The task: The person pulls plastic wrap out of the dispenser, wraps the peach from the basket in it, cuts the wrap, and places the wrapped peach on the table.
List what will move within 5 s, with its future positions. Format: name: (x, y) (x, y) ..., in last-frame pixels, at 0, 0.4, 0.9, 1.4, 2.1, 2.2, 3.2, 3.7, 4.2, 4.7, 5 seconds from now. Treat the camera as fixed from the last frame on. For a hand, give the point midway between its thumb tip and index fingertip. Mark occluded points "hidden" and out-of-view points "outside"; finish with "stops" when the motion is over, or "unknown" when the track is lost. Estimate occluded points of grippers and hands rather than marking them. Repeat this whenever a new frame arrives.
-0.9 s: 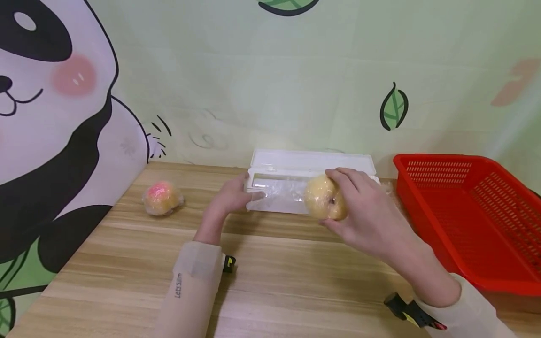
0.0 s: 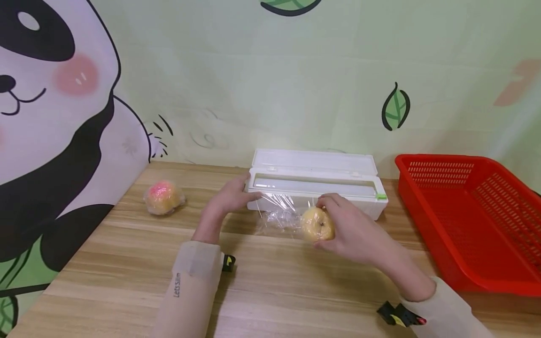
yellow and pink peach: (317, 224) (315, 222) (312, 213) (313, 210) (314, 197) (314, 196) (316, 180) (319, 174) (319, 170) (318, 175) (315, 196)
clear plastic wrap sheet: (292, 215) (291, 215) (289, 210) (291, 206) (293, 199) (292, 198) (293, 180) (296, 171) (296, 167) (294, 173) (290, 194)
right hand: (309, 222) (307, 219) (307, 206) (306, 205) (303, 200) (304, 199) (309, 184) (313, 178) (313, 176) (311, 181) (310, 199)

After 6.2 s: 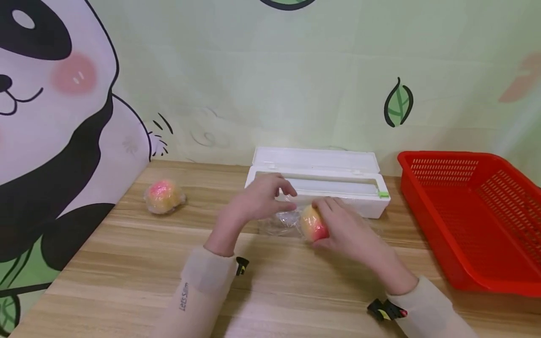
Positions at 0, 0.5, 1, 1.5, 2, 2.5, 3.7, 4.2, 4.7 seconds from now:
yellow and pink peach: (314, 223) (319, 223) (323, 224) stops
clear plastic wrap sheet: (292, 222) (312, 221) (335, 223) (326, 223) stops
left hand: (290, 198) (306, 212) (305, 211) (311, 209) (340, 203) (364, 200) (368, 205) (368, 198) (352, 193)
right hand: (306, 222) (307, 219) (366, 189) (365, 191) (364, 193) (368, 194) (370, 194) (369, 194) (363, 194)

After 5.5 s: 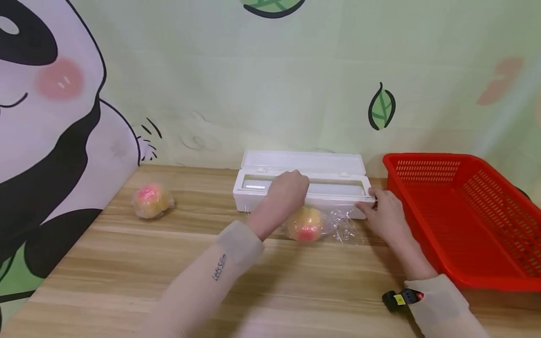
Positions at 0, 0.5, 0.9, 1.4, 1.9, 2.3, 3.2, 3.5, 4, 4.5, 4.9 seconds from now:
yellow and pink peach: (306, 224) (306, 224) (306, 224) (306, 224) (309, 221) (307, 222) (310, 228) (312, 225) (317, 214) (317, 210) (317, 207)
clear plastic wrap sheet: (317, 224) (317, 224) (317, 224) (317, 224) (322, 225) (320, 224) (303, 234) (304, 227) (312, 214) (313, 212) (314, 208)
left hand: (292, 190) (270, 190) (252, 190) (269, 195) (303, 216) (299, 220) (307, 215) (300, 202) (296, 204) (295, 200) (293, 197)
right hand: (354, 195) (354, 195) (353, 195) (353, 195) (352, 198) (350, 201) (306, 226) (309, 225) (313, 217) (316, 213) (317, 210)

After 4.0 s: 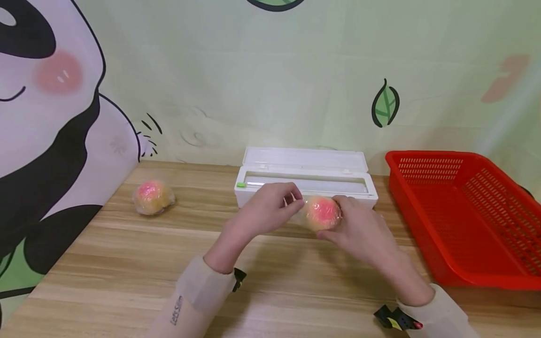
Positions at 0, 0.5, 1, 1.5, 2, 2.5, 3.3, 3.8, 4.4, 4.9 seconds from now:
yellow and pink peach: (322, 213) (321, 210) (322, 207) (318, 205) (315, 204) (315, 205) (309, 207) (308, 199) (305, 186) (312, 189)
clear plastic wrap sheet: (315, 212) (316, 210) (317, 206) (319, 205) (316, 204) (315, 205) (311, 207) (314, 200) (310, 186) (315, 189)
left hand: (298, 201) (296, 197) (295, 195) (297, 186) (296, 186) (302, 185) (299, 183) (303, 190) (297, 177) (304, 181)
right hand: (315, 215) (318, 211) (319, 208) (316, 206) (313, 206) (311, 207) (309, 210) (313, 203) (324, 195) (328, 191)

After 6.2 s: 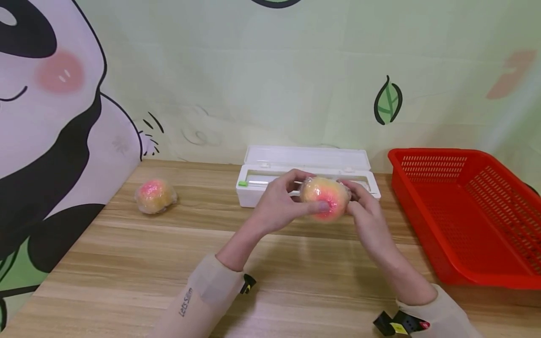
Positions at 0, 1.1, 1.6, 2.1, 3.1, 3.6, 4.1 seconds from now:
yellow and pink peach: (325, 198) (319, 199) (318, 197) (317, 200) (310, 210) (267, 199) (217, 192)
clear plastic wrap sheet: (325, 198) (319, 199) (318, 197) (317, 200) (310, 210) (268, 201) (218, 194)
left hand: (314, 192) (309, 191) (312, 181) (305, 171) (308, 207) (269, 195) (222, 186)
right hand: (334, 188) (330, 191) (317, 192) (319, 191) (310, 201) (313, 203) (313, 206)

